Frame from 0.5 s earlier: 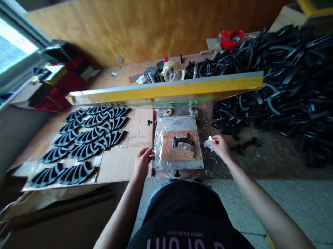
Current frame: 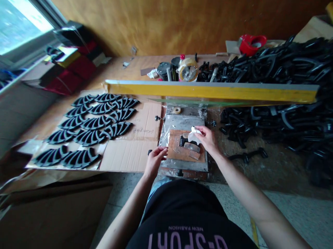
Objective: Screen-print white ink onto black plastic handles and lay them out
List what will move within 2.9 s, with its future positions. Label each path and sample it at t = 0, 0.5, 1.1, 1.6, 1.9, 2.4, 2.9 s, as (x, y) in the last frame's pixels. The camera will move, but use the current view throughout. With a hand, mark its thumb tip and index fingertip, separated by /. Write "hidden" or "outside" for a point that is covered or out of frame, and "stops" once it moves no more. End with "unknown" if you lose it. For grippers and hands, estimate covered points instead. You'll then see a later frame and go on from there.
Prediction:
white wiping cloth: (194, 135) (177, 146) (181, 137) (175, 147) (173, 156) (175, 143) (175, 141)
left hand: (167, 149)/(168, 150) (173, 147)/(172, 143) (175, 150)/(177, 149) (167, 151)/(169, 151) (163, 152)/(165, 152) stops
right hand: (194, 133)/(194, 128) (179, 143)/(178, 135) (189, 143)/(181, 136) (182, 151)/(176, 145) (182, 156)/(175, 153) (183, 148)/(176, 142) (185, 146)/(176, 141)

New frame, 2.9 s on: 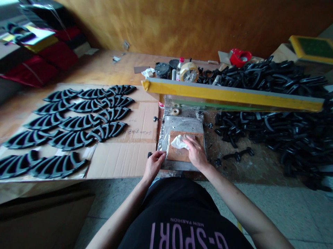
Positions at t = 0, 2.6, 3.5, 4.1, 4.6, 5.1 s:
yellow-edged printing screen frame: (221, 98) (221, 98) (214, 99) (188, 145) (188, 144) (192, 145)
small wooden squeegee: hidden hidden hidden (189, 123) (193, 145) (188, 121)
black plastic handle: (232, 156) (214, 140) (187, 142) hidden hidden hidden
right hand: (189, 148)/(180, 142) (224, 143)/(222, 142) (191, 146)/(185, 141) (188, 126)/(189, 117) (193, 146)/(191, 149) (191, 125)/(189, 114)

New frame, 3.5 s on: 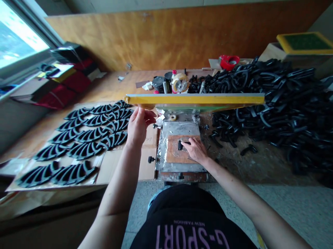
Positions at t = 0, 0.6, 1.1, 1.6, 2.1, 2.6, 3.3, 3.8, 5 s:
yellow-edged printing screen frame: (191, 102) (184, 146) (183, 146) (184, 146) (194, 101) stops
small wooden squeegee: hidden (182, 126) (186, 146) (180, 124) hidden hidden hidden hidden hidden
black plastic handle: (184, 145) hidden hidden hidden (186, 144) (185, 144) (180, 146) (141, 147) hidden
black plastic handle: (249, 149) (249, 149) (249, 149) (249, 149) (249, 149) (249, 149) (249, 149) (248, 148) (182, 145)
left hand: (144, 107)/(150, 112) (163, 151)/(160, 144) (162, 151)/(161, 145) (159, 146)/(158, 141) (141, 106)/(153, 108) (146, 111)/(152, 113) (184, 149)/(187, 151) (147, 150)/(146, 154) (139, 109)/(150, 109)
right hand: (186, 148)/(181, 143) (182, 128)/(181, 120) (187, 147)/(185, 150) (183, 127)/(180, 118) (198, 134)/(199, 134) (191, 143)/(193, 143) (185, 149)/(185, 149) (233, 146)/(234, 146) (186, 148)/(180, 144)

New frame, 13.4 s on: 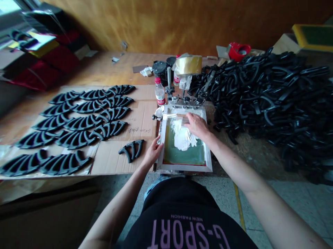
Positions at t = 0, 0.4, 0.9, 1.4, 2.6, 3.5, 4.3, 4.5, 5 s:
yellow-edged printing screen frame: (185, 139) (185, 139) (188, 139) (213, 94) (213, 94) (185, 140) (186, 140) (188, 139) (209, 98)
small wooden squeegee: (186, 121) (189, 140) (187, 112) hidden hidden (186, 118) (189, 139) (187, 111) hidden
black plastic handle: hidden hidden hidden (187, 138) (124, 151) (122, 152) stops
left hand: (164, 144)/(161, 137) (163, 143)/(161, 138) (159, 137)/(160, 133) (162, 116)/(171, 119) (130, 147)/(125, 155) (164, 147)/(160, 139) (163, 146)/(161, 139) (156, 139)/(158, 134) (151, 109)/(161, 109)
right hand: (186, 126)/(185, 120) (189, 143)/(187, 144) (189, 115)/(188, 102) (190, 140)/(193, 140) (193, 141)/(189, 139) (187, 122)/(188, 113) (185, 141)/(183, 140) (189, 113)/(190, 99) (191, 139)/(194, 141)

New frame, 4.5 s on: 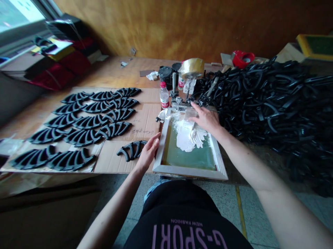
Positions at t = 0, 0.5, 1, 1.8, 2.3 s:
yellow-edged printing screen frame: (189, 142) (212, 103) stops
black plastic handle: hidden (187, 141) (116, 157) (116, 157) (115, 154)
left hand: (159, 140)/(161, 135) (156, 111)/(166, 112) (124, 155)/(132, 158) (125, 155)/(124, 155) (127, 157)/(125, 157)
right hand: (192, 117)/(193, 103) (192, 143)/(195, 144) (144, 155)/(145, 151) (143, 149)/(144, 147) (140, 150)/(141, 148)

